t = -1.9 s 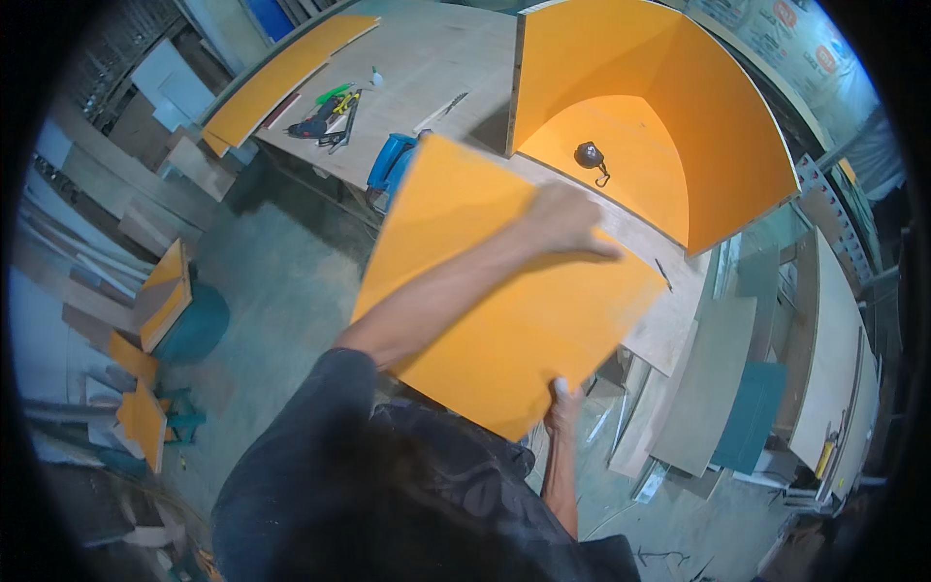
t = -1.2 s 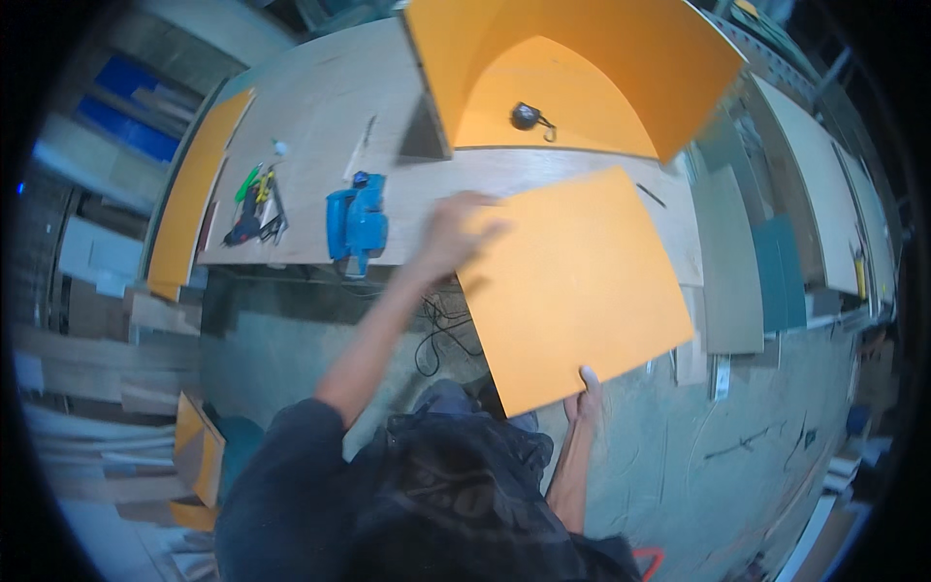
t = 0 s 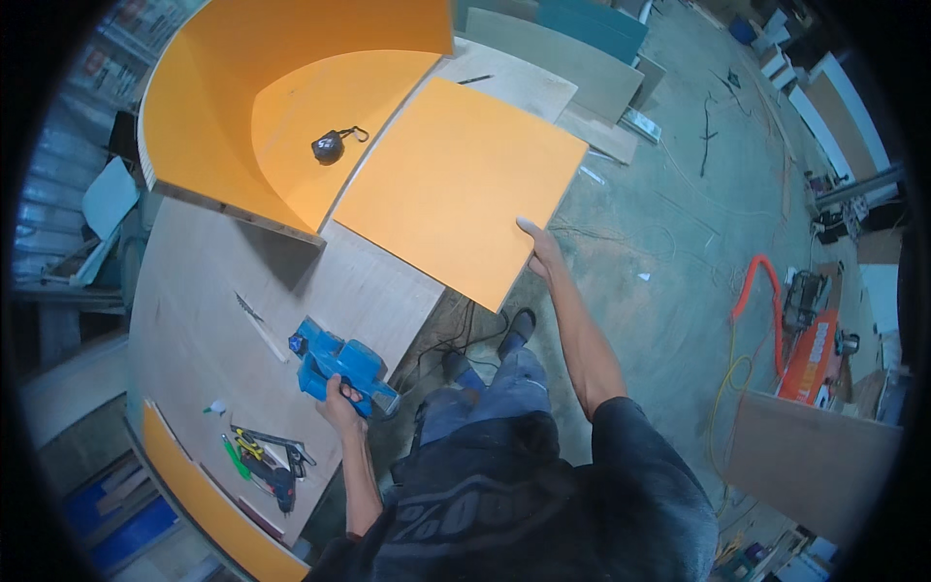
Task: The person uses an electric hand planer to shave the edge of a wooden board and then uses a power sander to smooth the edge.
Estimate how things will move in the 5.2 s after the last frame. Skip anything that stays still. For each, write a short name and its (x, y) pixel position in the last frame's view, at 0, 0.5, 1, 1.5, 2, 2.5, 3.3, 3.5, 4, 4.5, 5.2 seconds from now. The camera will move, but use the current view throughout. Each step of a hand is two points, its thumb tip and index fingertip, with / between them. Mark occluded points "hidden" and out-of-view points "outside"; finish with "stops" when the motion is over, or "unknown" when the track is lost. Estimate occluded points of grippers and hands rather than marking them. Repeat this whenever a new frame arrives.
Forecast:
square orange wooden board: (463, 186) (470, 186) (470, 186) (454, 212) (454, 215) (454, 222) (479, 201) (484, 194) (500, 179) (497, 174) (453, 216)
blue electric hand planer: (343, 367) (482, 314) (607, 353) (495, 382) (470, 384) (472, 382) (520, 307) (539, 276) (570, 227) (602, 180) (589, 383)
left hand: (334, 374)/(339, 384) (478, 378)/(466, 368) (597, 404)/(588, 390) (528, 136)/(512, 104) (533, 128)/(513, 97) (533, 126)/(511, 99) (534, 125)/(511, 107) (537, 128)/(514, 108) (539, 131)/(517, 116) (537, 129)/(518, 114) (531, 109)/(506, 89)
right hand: (522, 218)/(511, 213) (510, 401)/(510, 357) (597, 365)/(600, 366) (556, 410)/(523, 406) (521, 414)/(495, 412) (529, 404)/(500, 406) (572, 330)/(543, 335) (592, 298)/(564, 304) (628, 235)/(601, 243) (654, 188)/(634, 193) (611, 379)/(602, 391)

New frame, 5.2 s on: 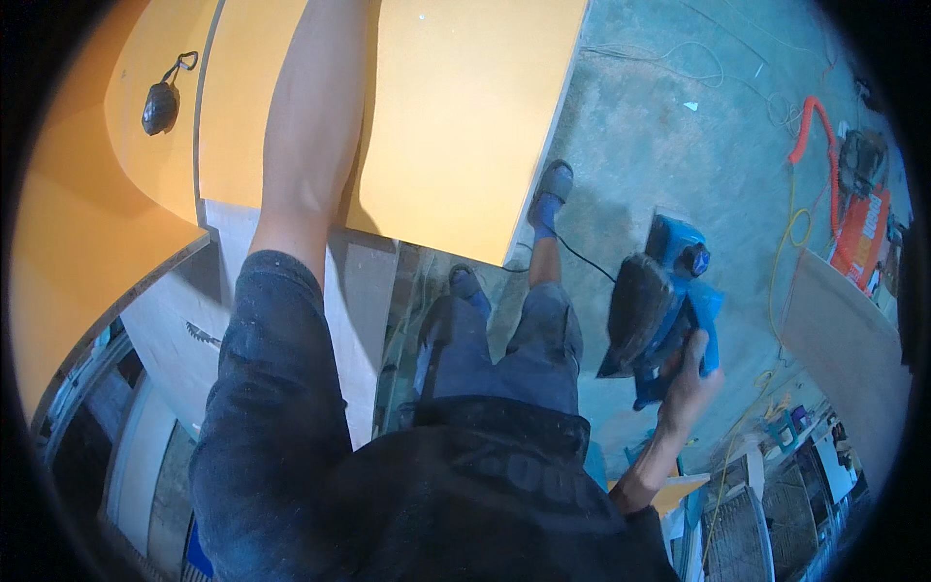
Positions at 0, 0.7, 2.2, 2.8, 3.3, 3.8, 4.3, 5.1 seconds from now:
square orange wooden board: (393, 95) (400, 74) outside (411, 24) (409, 53) (423, 12) outside (407, 33)
blue electric hand planer: (662, 308) (534, 301) (641, 24) (705, 73) (562, 260) (605, 136) outside (599, 197)
right hand: (699, 331)/(683, 337) (615, 351)/(579, 354) (737, 43)/(713, 57) (792, 103)/(758, 97) (646, 311)/(615, 320) (707, 175)/(670, 188) (743, 6)/(721, 12) (693, 245)/(656, 254)

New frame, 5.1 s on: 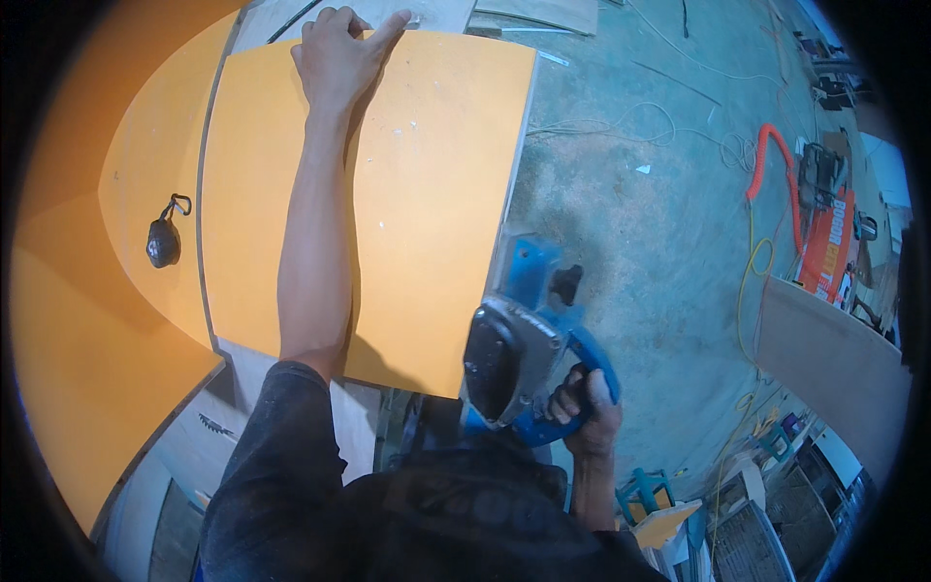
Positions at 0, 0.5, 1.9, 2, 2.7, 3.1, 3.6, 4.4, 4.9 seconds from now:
square orange wooden board: (371, 201) (376, 196) (367, 209) (366, 203) (363, 231) (366, 227) (372, 227) (382, 230) (380, 196)
blue electric hand planer: (527, 342) (539, 269) (603, 396) (604, 403) (540, 404) (502, 433) (480, 433) (506, 364) (540, 261)
left hand: (415, 24)/(358, 45) (417, 28)/(364, 49) (385, 9)/(350, 26) (391, 11)/(353, 19) (404, 31)/(352, 24) (414, 24)/(363, 22) (408, 21)/(355, 20) (401, 23)/(353, 26) (409, 28)/(358, 41)
right hand: (599, 373)/(573, 377) (614, 295)/(589, 309) (644, 394)/(630, 403) (642, 401)/(629, 410) (604, 437)/(577, 432) (570, 453)/(539, 458) (533, 466)/(517, 466) (578, 393)/(551, 400) (627, 282)/(596, 299)

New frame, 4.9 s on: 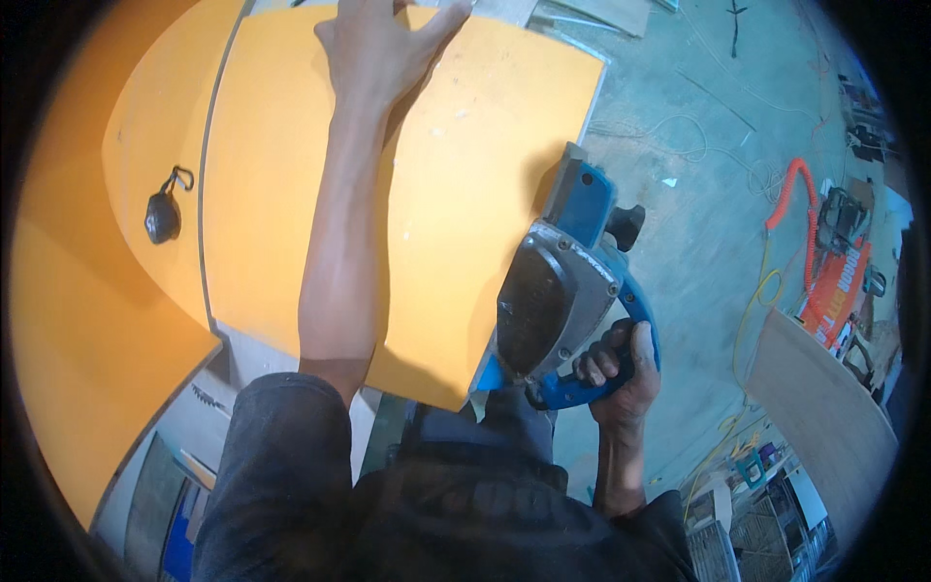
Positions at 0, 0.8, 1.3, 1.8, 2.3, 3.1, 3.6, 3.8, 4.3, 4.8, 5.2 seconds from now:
square orange wooden board: (404, 189) (398, 189) (389, 215) (375, 204) (389, 199) (406, 190) (408, 182) (407, 177) (399, 155) (396, 179) (364, 207)
blue electric hand planer: (564, 284) (654, 145) (571, 388) (486, 446) (480, 424) (519, 365) (568, 283) (588, 240) (636, 153) (675, 263) (614, 431)
left hand: (461, 7)/(399, 11) (465, 19)/(406, 18) outside (467, 4)/outside outside (466, 3)/(406, 0) (476, 21)/(414, 10) (473, 24)/(413, 13) (468, 30)/(414, 14) (472, 13)/(416, 9) (427, 294)/(408, 230)
right hand: (649, 322)/(615, 333) (742, 167)/(715, 179) (628, 415)/(604, 415) (545, 483)/(516, 476) (533, 464)/(512, 461) (585, 408)/(557, 410) (647, 324)/(614, 335) (677, 282)/(642, 294) (734, 179)/(701, 185) (739, 280)/(713, 283) (655, 433)/(640, 441)

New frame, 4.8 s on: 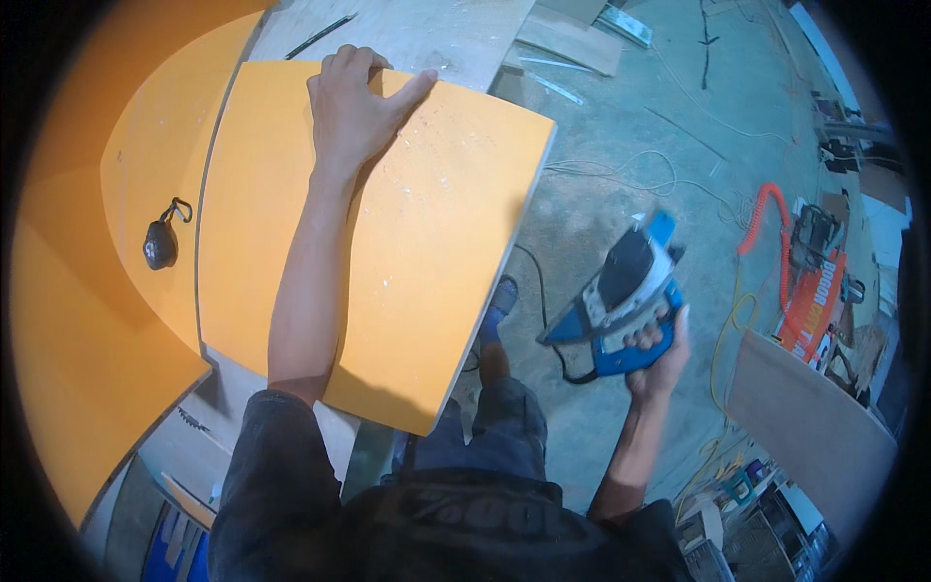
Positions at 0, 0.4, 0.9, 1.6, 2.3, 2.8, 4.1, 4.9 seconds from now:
square orange wooden board: (367, 233) (339, 258) (304, 282) (154, 317) (155, 296) (152, 310) (105, 190) outside
blue electric hand planer: (626, 298) (585, 458) (554, 476) (555, 476) (556, 473) (555, 469) (556, 439) (600, 415)
left hand: (433, 81)/(386, 76) (395, 334)/(377, 278) (393, 384)/(412, 362) (344, 450)/(407, 391) (351, 445)/(424, 361) (350, 464)/(428, 391) (30, 288)/outside unknown
right hand: (689, 309)/(664, 314) (626, 458)/(611, 466) (576, 483)/(561, 489) (565, 476)/(552, 482) (565, 469)/(553, 477) (560, 468)/(549, 478) (554, 442)/(546, 442) (597, 409)/(588, 412)

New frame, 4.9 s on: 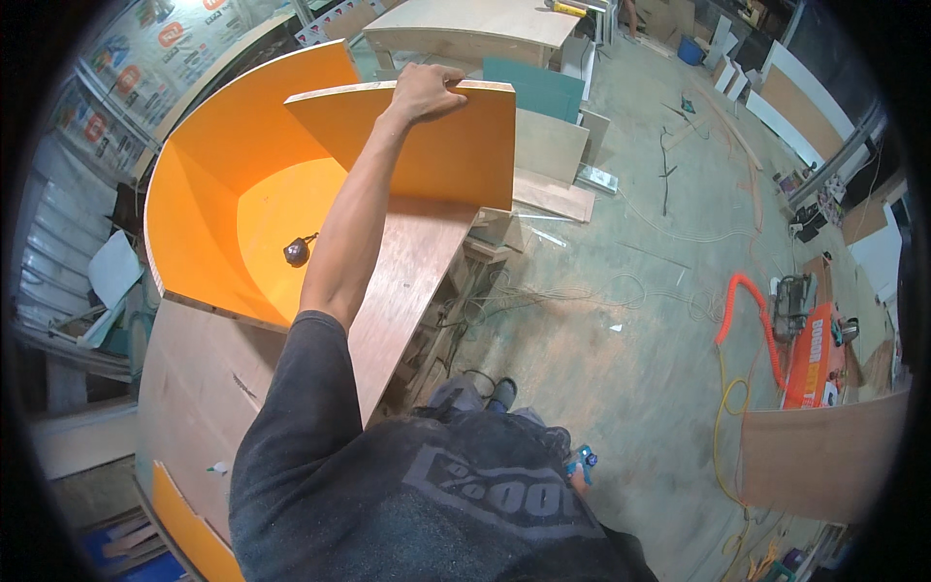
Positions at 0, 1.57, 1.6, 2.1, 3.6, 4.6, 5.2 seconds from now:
square orange wooden board: (415, 145) (413, 233) (416, 234) (429, 270) (430, 286) (428, 286) (424, 294)
blue electric hand planer: (582, 463) (566, 432) (568, 431) (562, 410) (489, 416) (489, 407) (492, 402)
left hand: (458, 97)/(449, 84) (498, 155)/(453, 153) (499, 159)/(458, 155) (499, 207)/(472, 201) (478, 206)/(459, 182) (473, 206)/(454, 182) (470, 211)/(451, 185)
right hand: (578, 456)/(571, 461) (572, 429)/(566, 439) (573, 429)/(567, 439) (597, 415)/(581, 424) (541, 417)/(512, 422) (543, 409)/(514, 415) (543, 405)/(516, 410)

